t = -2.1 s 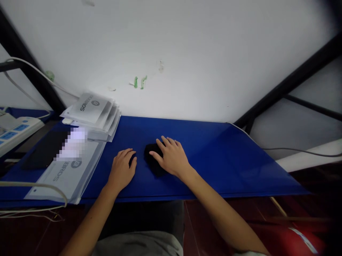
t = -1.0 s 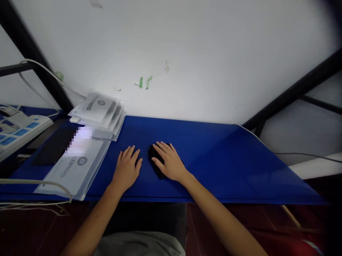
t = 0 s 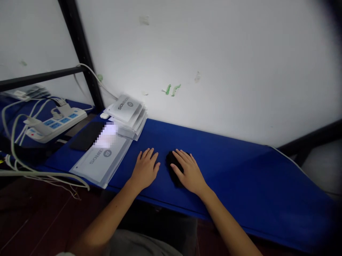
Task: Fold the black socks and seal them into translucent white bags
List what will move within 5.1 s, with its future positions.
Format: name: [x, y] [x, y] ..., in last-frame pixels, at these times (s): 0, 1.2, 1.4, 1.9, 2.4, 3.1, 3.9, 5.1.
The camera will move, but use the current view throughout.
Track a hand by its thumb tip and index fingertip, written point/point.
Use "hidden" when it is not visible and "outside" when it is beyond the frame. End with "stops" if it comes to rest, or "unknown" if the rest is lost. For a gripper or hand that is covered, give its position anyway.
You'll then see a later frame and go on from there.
folded black socks: [176, 168] [176, 168] [176, 168] [195, 168] [206, 172] stops
translucent white zip bag: [103, 158] [126, 167] [151, 164] [159, 145] [166, 147] [165, 147] [167, 146] [167, 140]
left hand: [158, 162]/[158, 154] [144, 170]/[147, 171] [160, 173]/[164, 177] [165, 148]/[168, 151] [164, 148]/[167, 150] [162, 152]/[162, 153] [162, 166]/[170, 160] [158, 147]/[161, 143]
right hand: [172, 164]/[172, 152] [176, 164]/[176, 152] [185, 162]/[187, 152] [188, 160]/[186, 151] [183, 158]/[181, 159] [178, 161]/[177, 162] [172, 157]/[168, 150] [175, 149]/[171, 145]

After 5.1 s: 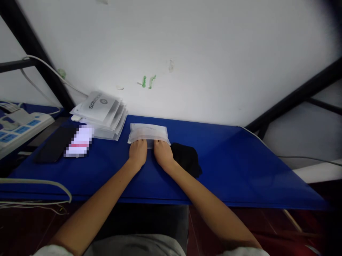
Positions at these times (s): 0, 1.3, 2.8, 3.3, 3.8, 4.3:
folded black socks: [186, 159] [186, 159] [182, 156] [181, 154] stops
left hand: [141, 144]/[144, 139] [146, 145]/[147, 147] [138, 140]/[139, 142] stops
right hand: [158, 143]/[154, 140] [149, 143]/[154, 140] [179, 167]/[178, 151] [186, 162]/[179, 145] [187, 161]/[177, 147] [189, 159]/[178, 146]

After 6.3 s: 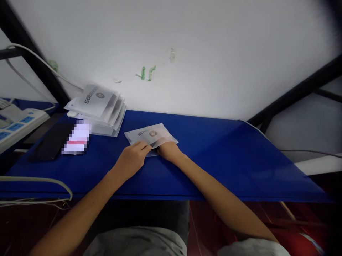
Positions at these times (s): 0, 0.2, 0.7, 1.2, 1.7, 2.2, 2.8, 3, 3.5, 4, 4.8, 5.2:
translucent white zip bag: [150, 138] [150, 138] [151, 140] [148, 139] [147, 138] [146, 137] [147, 139] [149, 143] [153, 145] [160, 145] [161, 149] [157, 144]
left hand: [146, 149]/[152, 150] [143, 151]/[149, 151] [140, 152]/[145, 151] [139, 153]/[144, 153] [139, 155]/[142, 154] [132, 156]/[135, 152] [124, 153]/[134, 149] [126, 148]/[135, 146] [131, 145]/[133, 143] [133, 149]/[137, 150] [136, 153]/[141, 156] [134, 153]/[138, 154]
right hand: [154, 144]/[149, 136] [150, 151]/[148, 142] [155, 164]/[150, 154] [158, 158]/[154, 152] [160, 153]/[159, 150] [160, 151]/[160, 152] [157, 154]/[155, 148] [161, 153]/[157, 150] [166, 148]/[162, 150] [156, 152]/[154, 148] [145, 154]/[142, 156] [156, 153]/[153, 155]

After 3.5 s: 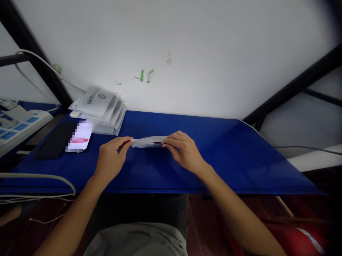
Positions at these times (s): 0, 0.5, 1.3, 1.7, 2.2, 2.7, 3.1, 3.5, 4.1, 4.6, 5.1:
translucent white zip bag: [152, 142] [158, 141] [160, 144] [156, 140] [155, 140] [152, 139] [150, 140] [149, 140] [148, 143] stops
left hand: [132, 142]/[134, 140] [134, 144]/[137, 146] [136, 149]/[141, 151] [134, 148]/[139, 150] [143, 149]/[147, 150] [139, 149]/[143, 152] [133, 148]/[137, 150] [133, 150]/[134, 151] [146, 156]/[144, 141] [136, 149]/[136, 141] [125, 147]/[126, 148]
right hand: [164, 143]/[161, 146] [155, 147]/[153, 145] [144, 149]/[142, 152] [155, 149]/[152, 151] [152, 151]/[148, 150] [158, 152]/[155, 152] [167, 149]/[163, 149] [173, 151]/[171, 150] [159, 154]/[154, 142] [165, 140]/[167, 132] [170, 136]/[170, 138]

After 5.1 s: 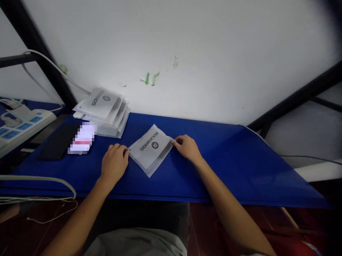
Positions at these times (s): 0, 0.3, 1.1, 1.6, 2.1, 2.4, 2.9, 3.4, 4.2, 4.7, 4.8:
translucent white zip bag: [152, 149] [151, 150] [145, 146] [130, 124] [107, 101] [102, 98] [100, 99] [102, 101] [97, 96] stops
left hand: [128, 150]/[128, 152] [126, 151]/[127, 154] [115, 148]/[119, 149] [95, 123]/[99, 124] [69, 95]/[72, 95] [67, 94]/[69, 94] [68, 98]/[70, 97] [76, 103]/[73, 99] [94, 106]/[79, 97] [144, 146]/[145, 137] [144, 149]/[145, 139]
right hand: [173, 141]/[174, 143] [173, 142]/[172, 142] [166, 133]/[166, 136] [151, 108]/[151, 111] [129, 87]/[128, 89] [123, 84]/[121, 86] [119, 83]/[117, 86] [121, 89]/[120, 86] [129, 105]/[129, 100] [154, 145]/[154, 136] [155, 147]/[155, 138]

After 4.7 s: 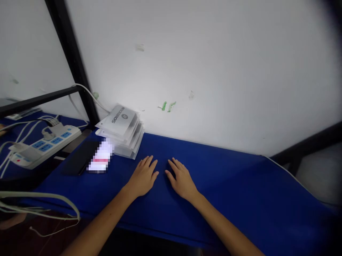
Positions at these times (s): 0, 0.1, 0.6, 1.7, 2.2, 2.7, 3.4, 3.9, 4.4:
translucent white zip bag: [120, 120] [120, 120] [120, 120] [120, 120] [118, 121] [119, 121] [122, 127] [160, 159] [171, 176]
left hand: [157, 171]/[158, 161] [156, 174]/[157, 163] [156, 175]/[157, 164] [114, 137]/[110, 134] [110, 132]/[112, 135] [112, 132]/[113, 134] [118, 137]/[119, 138] [148, 164]/[150, 167] [148, 167]/[149, 165]
right hand: [166, 170]/[167, 160] [167, 173]/[167, 163] [168, 174]/[167, 163] [141, 129]/[139, 130] [135, 122]/[137, 128] [135, 122]/[136, 126] [141, 125]/[141, 127] [175, 161]/[176, 162] [182, 200]/[178, 200]

